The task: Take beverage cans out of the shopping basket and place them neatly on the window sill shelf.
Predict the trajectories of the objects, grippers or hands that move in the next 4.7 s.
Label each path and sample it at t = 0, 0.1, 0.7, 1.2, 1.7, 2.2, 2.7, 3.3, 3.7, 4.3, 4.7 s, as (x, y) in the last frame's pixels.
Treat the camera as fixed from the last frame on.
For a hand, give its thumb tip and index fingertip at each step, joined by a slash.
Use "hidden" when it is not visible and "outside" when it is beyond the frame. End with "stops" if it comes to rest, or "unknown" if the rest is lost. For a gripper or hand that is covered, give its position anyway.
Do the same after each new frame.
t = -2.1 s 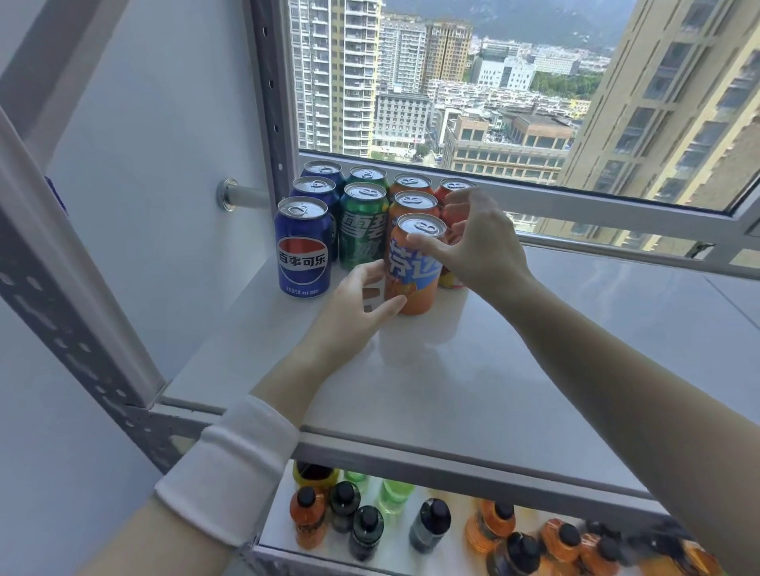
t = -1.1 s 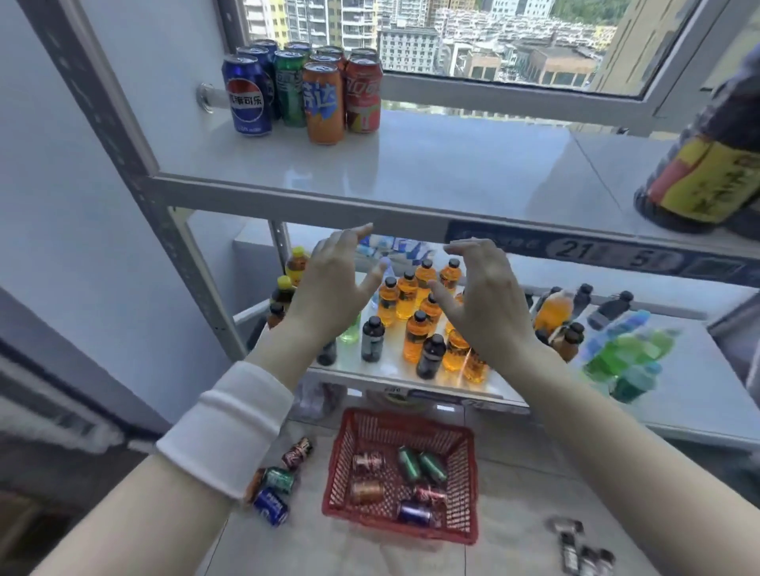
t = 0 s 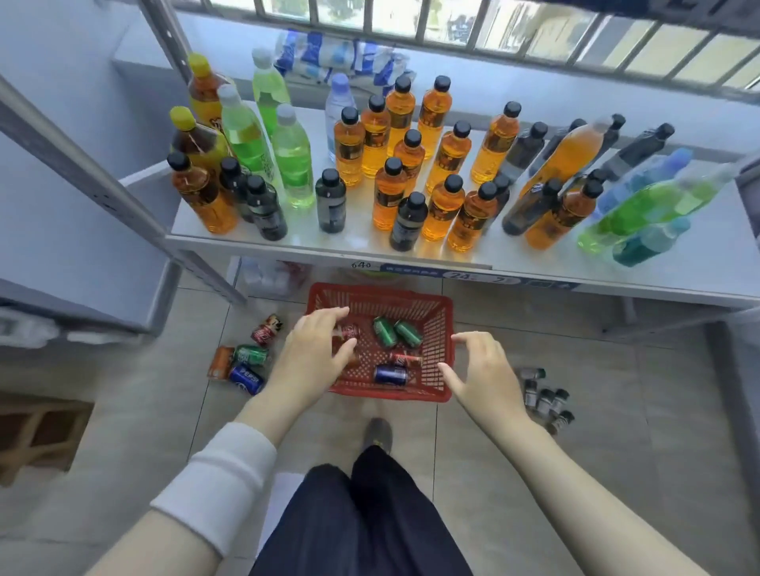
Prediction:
red Coca-Cola can: (346, 331) (346, 331) (346, 331) (351, 332) (354, 322) (349, 337) (277, 302) (52, 96) outside outside outside
green Sprite can: (385, 331) (385, 331) (385, 331) (380, 328) (390, 327) (402, 337) (374, 294) (296, 86) outside outside outside
left hand: (352, 337)/(346, 305) (355, 357)/(349, 330) (348, 345)/(341, 329) (353, 344)/(348, 319) (365, 330)/(349, 313) (370, 345)/(353, 327) (305, 307)/(285, 273) (124, 102)/(58, 26) outside outside outside
right hand: (440, 363)/(454, 337) (431, 366)/(444, 342) (385, 344)/(400, 333) (375, 338)/(391, 324) (379, 333)/(385, 327) (389, 346)/(391, 335) (343, 307)/(363, 279) (116, 70)/(295, 28) unknown

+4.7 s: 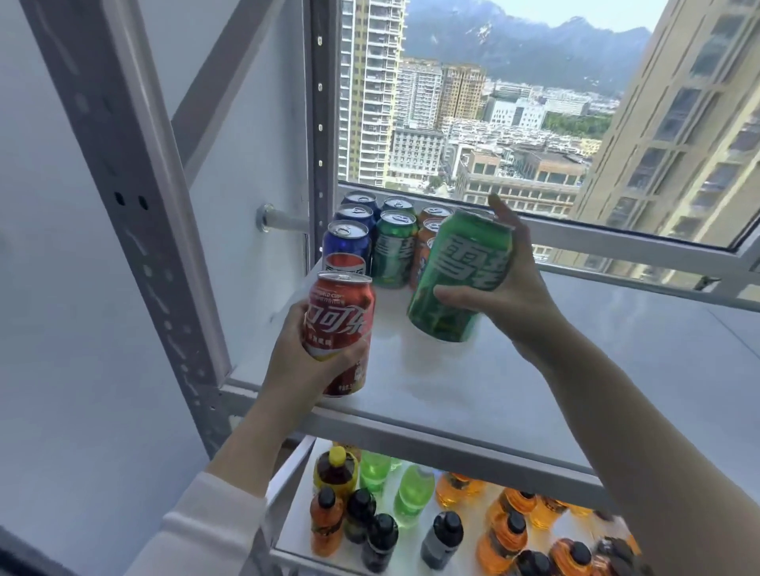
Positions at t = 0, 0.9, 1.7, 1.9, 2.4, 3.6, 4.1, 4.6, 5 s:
red Coca-Cola can: (338, 333) (335, 334) (333, 335) (336, 336) (336, 338) (489, 311) (484, 292) stops
green Sprite can: (461, 276) (403, 246) (395, 275) (394, 276) (393, 274) (366, 251) stops
left hand: (365, 344)/(334, 298) (356, 349)/(325, 297) (358, 347)/(326, 297) (359, 348)/(328, 297) (358, 350)/(327, 300) (506, 340)/(472, 272) (444, 281)/(441, 241) (436, 287)/(435, 249) (434, 284)/(435, 248)
right hand: (429, 303)/(480, 202) (379, 238)/(395, 191) (375, 276)/(394, 234) (376, 275)/(396, 236) (373, 270)/(401, 225) (493, 281)/(489, 252) (482, 276)/(487, 247) (479, 273)/(491, 252) (479, 272)/(495, 249)

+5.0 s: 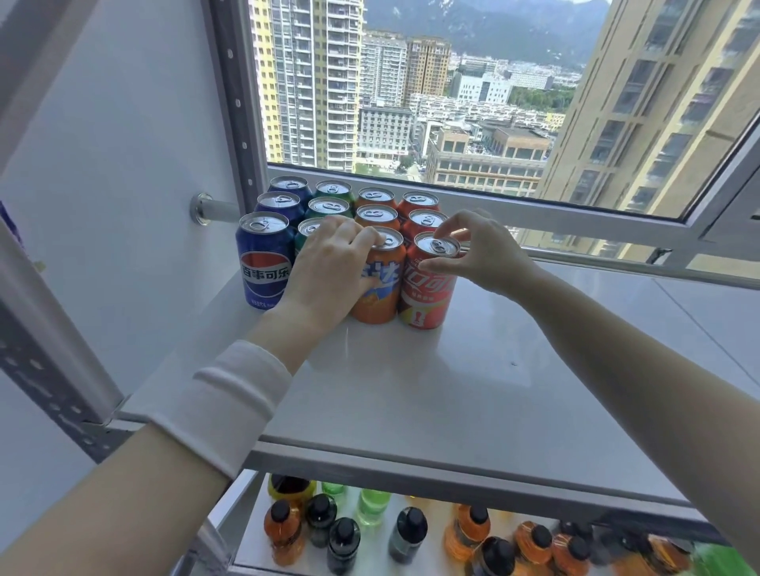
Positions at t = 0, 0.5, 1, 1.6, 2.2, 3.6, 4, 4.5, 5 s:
left hand: (370, 280)/(369, 239) (390, 299)/(385, 253) (505, 554)/(484, 484) outside outside outside outside outside outside
right hand: (418, 265)/(436, 237) (445, 291)/(469, 255) outside/(588, 508) outside outside outside outside outside outside

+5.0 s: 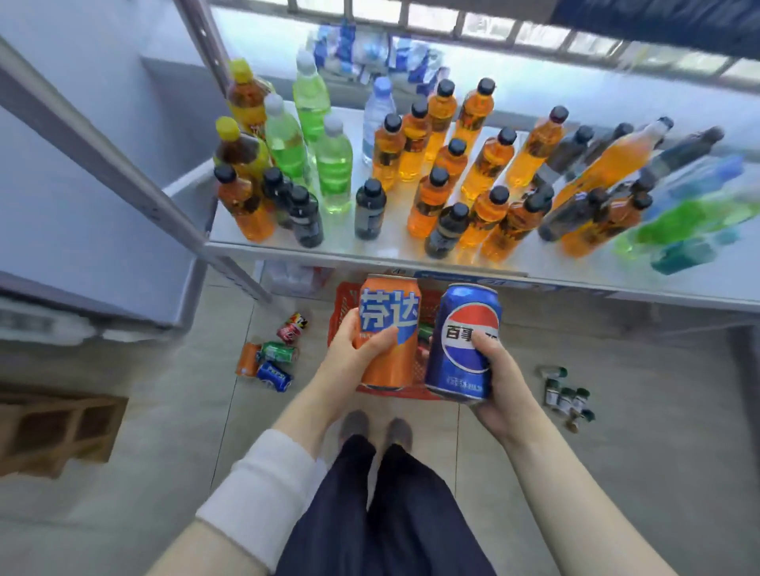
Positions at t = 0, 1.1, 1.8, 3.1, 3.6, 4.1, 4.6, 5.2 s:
orange Fanta can: (387, 331) outside outside outside outside outside outside outside
blue Pepsi can: (463, 342) outside outside outside outside outside stops
left hand: (397, 333)/(392, 310) outside unknown

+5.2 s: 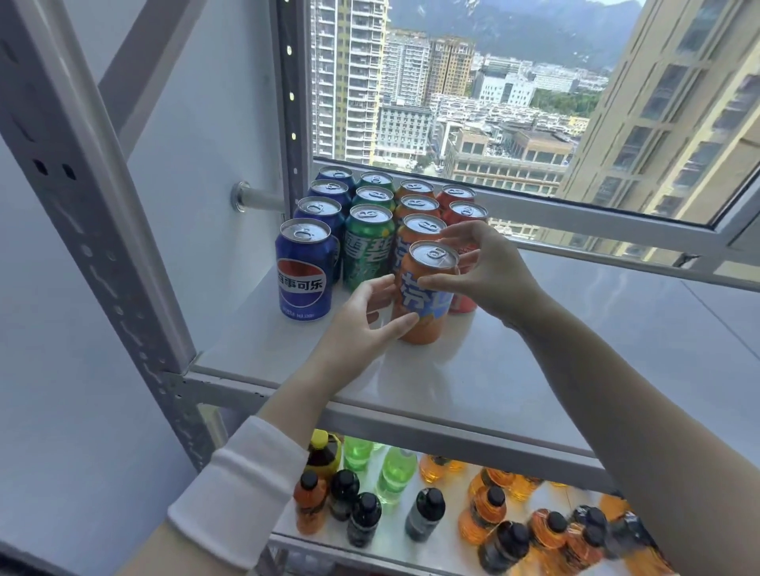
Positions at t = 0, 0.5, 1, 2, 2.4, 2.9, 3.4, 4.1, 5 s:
left hand: (414, 314)/(398, 273) (412, 314)/(396, 277) (401, 331)/(389, 293) outside outside outside outside outside outside
right hand: (416, 280)/(439, 231) (413, 276)/(440, 230) (426, 288)/(466, 236) outside outside outside outside outside outside

